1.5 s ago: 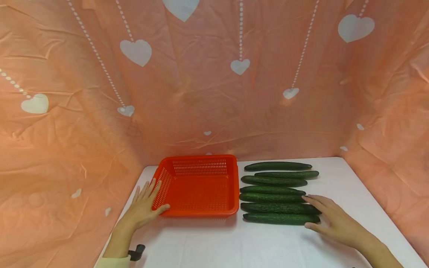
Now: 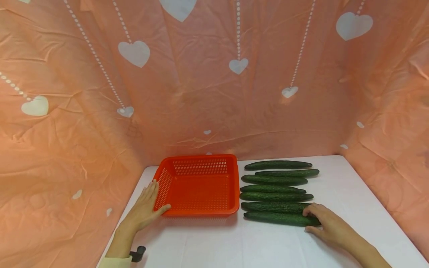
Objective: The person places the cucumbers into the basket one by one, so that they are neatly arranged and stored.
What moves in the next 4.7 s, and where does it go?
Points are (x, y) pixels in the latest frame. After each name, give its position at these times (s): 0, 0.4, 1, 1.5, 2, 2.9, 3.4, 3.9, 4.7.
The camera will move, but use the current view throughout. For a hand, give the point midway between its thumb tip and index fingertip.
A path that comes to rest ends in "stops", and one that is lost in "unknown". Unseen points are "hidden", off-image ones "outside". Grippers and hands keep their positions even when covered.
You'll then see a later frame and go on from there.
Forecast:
green cucumber: (282, 219) (282, 219) (283, 212) (283, 196) (270, 184) (227, 180) (204, 189) (194, 195) (193, 202)
right hand: (300, 224) (298, 225) (299, 210) (304, 196) (288, 186) (242, 181) (218, 187) (206, 192) (202, 198)

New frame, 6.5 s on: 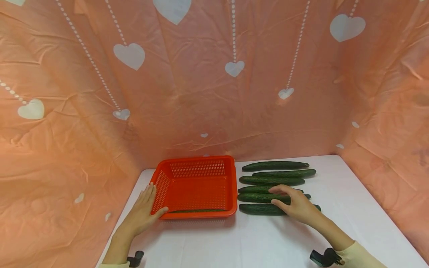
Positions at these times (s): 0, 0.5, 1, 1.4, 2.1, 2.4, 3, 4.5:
thick dark green cucumber: (279, 210) (279, 210) (279, 210) (279, 210) (280, 211) (280, 208) (283, 198) (237, 179)
right hand: (268, 197) (288, 201) (295, 208) (296, 211) (297, 212) (296, 208) (301, 199) (252, 180)

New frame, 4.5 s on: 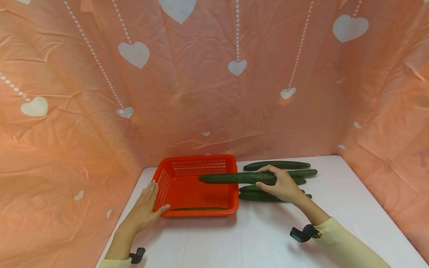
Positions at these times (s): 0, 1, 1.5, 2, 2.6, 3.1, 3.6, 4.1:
thick dark green cucumber: (238, 178) (199, 190) (192, 193) (191, 197) (198, 202) stops
right hand: (253, 179) (212, 190) (204, 192) (202, 194) (216, 182) (241, 182) (269, 186) (288, 193)

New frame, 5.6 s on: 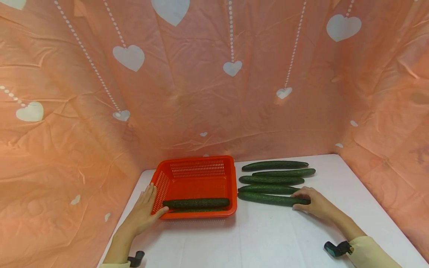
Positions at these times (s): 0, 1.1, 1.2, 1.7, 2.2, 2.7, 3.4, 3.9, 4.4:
slender green cucumber: (274, 199) (281, 185) (281, 182) (263, 177) (236, 177) (216, 180) (199, 187) (195, 190) (192, 191)
right hand: (289, 203) (299, 187) (299, 185) (278, 179) (250, 177) (229, 179) (210, 184) (204, 187) (200, 188)

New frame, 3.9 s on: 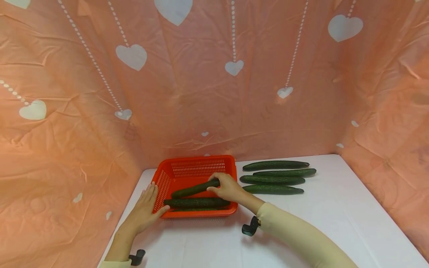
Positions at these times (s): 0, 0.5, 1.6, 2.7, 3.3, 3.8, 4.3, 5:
short green cucumber: (271, 190) (271, 190) (271, 190) (271, 190) (271, 190) (271, 190) (271, 192) (273, 181)
right hand: (205, 187) (201, 187) (227, 174) (272, 182) (285, 188) (283, 191) (282, 193) (285, 182)

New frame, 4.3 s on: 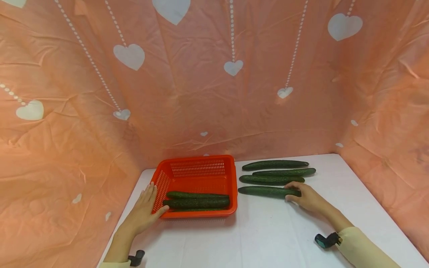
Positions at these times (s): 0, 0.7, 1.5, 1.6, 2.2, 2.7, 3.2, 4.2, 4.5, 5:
short green cucumber: (270, 192) (272, 181) (262, 167) (257, 168) (232, 169) (212, 174) (201, 179) (195, 183) (200, 185) (200, 185)
right hand: (282, 193) (285, 182) (274, 171) (271, 171) (245, 170) (223, 174) (209, 177) (202, 181) (202, 177) (220, 170)

